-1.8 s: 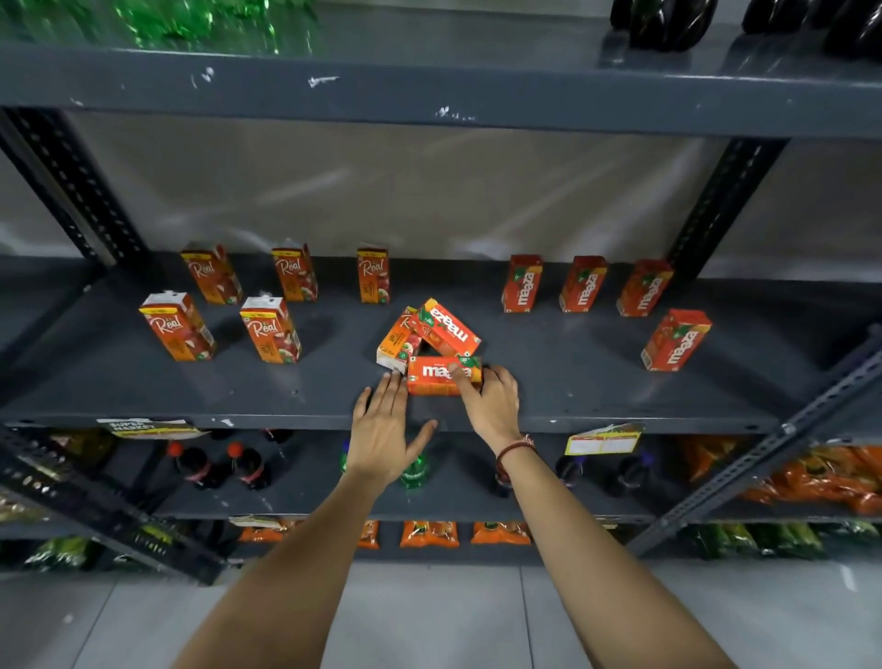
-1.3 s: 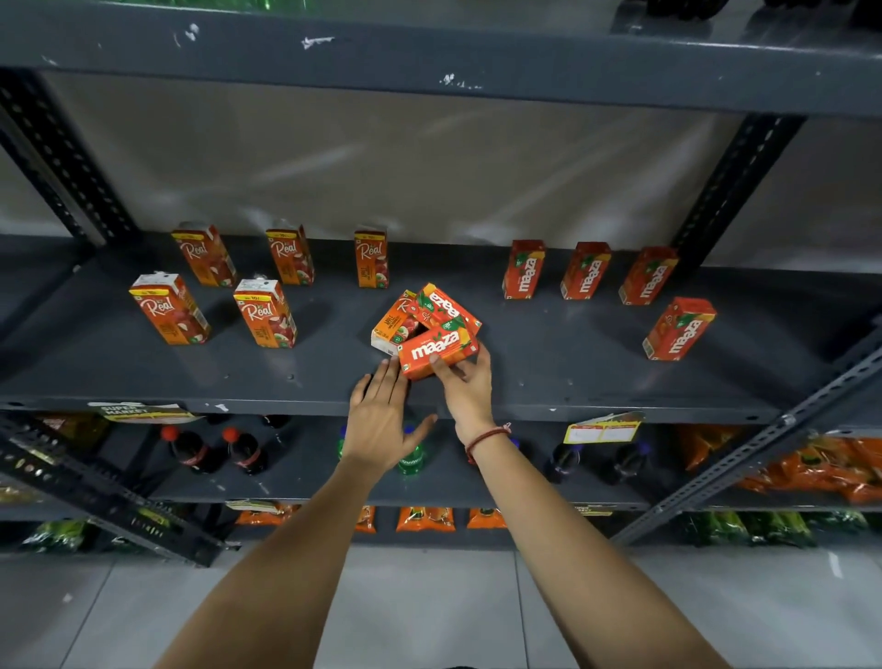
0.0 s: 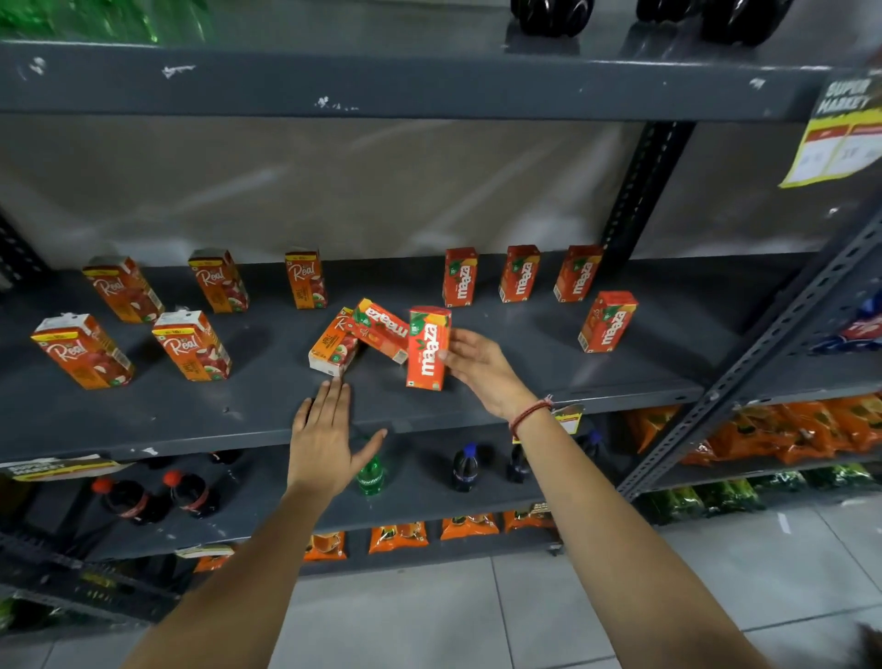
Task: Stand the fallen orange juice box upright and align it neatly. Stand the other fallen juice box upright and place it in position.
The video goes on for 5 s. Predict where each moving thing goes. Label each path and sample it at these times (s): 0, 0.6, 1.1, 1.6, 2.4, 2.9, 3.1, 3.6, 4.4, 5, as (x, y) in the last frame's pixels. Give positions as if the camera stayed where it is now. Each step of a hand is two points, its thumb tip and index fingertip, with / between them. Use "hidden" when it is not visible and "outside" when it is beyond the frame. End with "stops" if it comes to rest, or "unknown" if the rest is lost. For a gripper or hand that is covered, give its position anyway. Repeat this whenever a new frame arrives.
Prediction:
orange Maaza juice box: (429, 349) (540, 318) stops
orange Maaza juice box: (382, 328) (382, 328) (382, 328) (382, 328) (400, 329) (415, 345) (423, 346) (467, 330) (482, 325) (482, 323)
left hand: (383, 424)/(344, 398) (437, 409)/(396, 373) (435, 414)/(397, 373) (431, 416)/(393, 372) (430, 416)/(391, 371) (429, 417)/(390, 372) (430, 417)/(392, 373) (430, 416)/(391, 370) (431, 416)/(392, 369) (319, 409)/(300, 388)
right hand: (437, 354)/(438, 335) (547, 324)/(552, 303) (556, 344)/(555, 331) (425, 341)/(431, 322) (396, 367)/(409, 343) (406, 385)/(427, 356) (414, 387)/(433, 359) (462, 369)/(482, 338) (473, 359)/(492, 335) (348, 348)/(368, 353)

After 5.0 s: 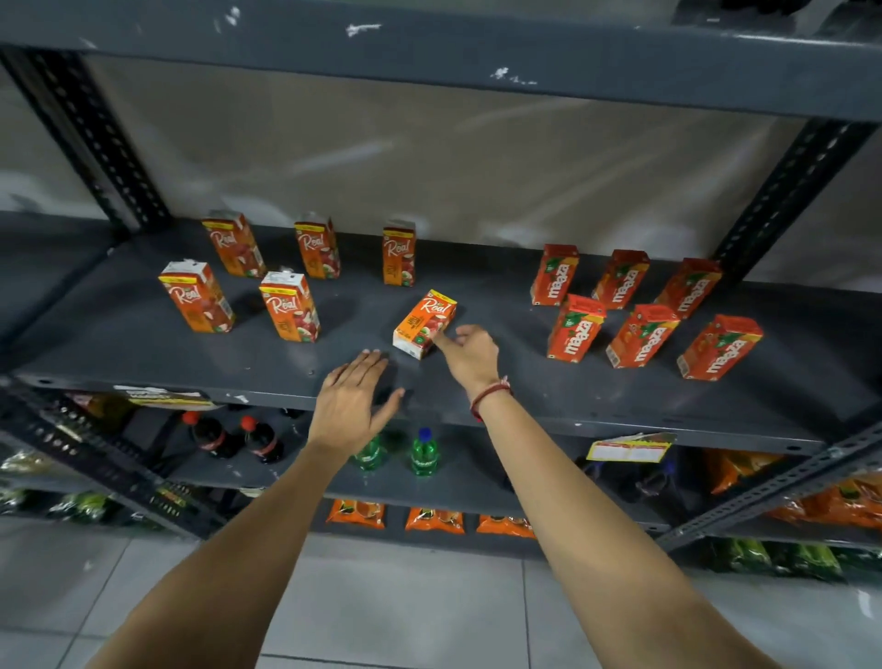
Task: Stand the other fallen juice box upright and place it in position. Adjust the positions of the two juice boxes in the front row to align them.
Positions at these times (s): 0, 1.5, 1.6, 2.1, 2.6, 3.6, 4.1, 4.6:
orange Real juice box: (425, 323) (408, 314) (409, 313) (391, 313) (385, 314) stops
left hand: (399, 389)/(381, 364) (376, 377)/(354, 349) (376, 377)/(354, 349) (375, 378)/(354, 351) (376, 377)/(355, 353) (375, 376)/(355, 349) (423, 388)/(415, 369) (587, 363)/(543, 335)
right hand: (434, 332)/(451, 340) (387, 348)/(416, 329) (392, 346)/(420, 324) (380, 344)/(399, 317) (375, 347)/(391, 319) (377, 349)/(393, 322) (481, 361)/(493, 349) (607, 362)/(656, 345)

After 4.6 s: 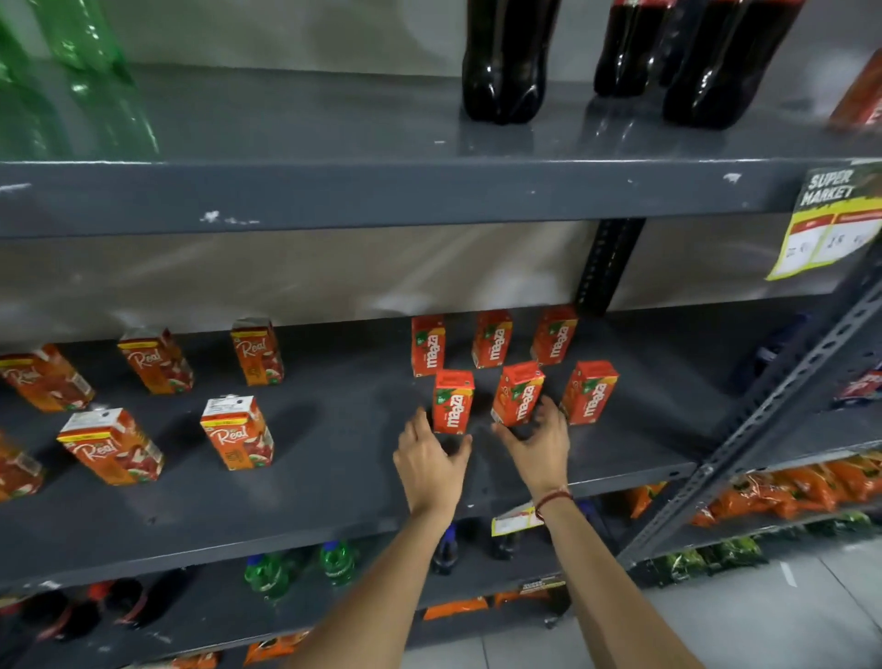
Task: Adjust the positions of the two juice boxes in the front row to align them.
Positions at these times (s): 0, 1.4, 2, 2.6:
left hand: (470, 435)/(424, 412) (469, 430)/(438, 437) (472, 435)/(442, 444) (466, 450)/(426, 439)

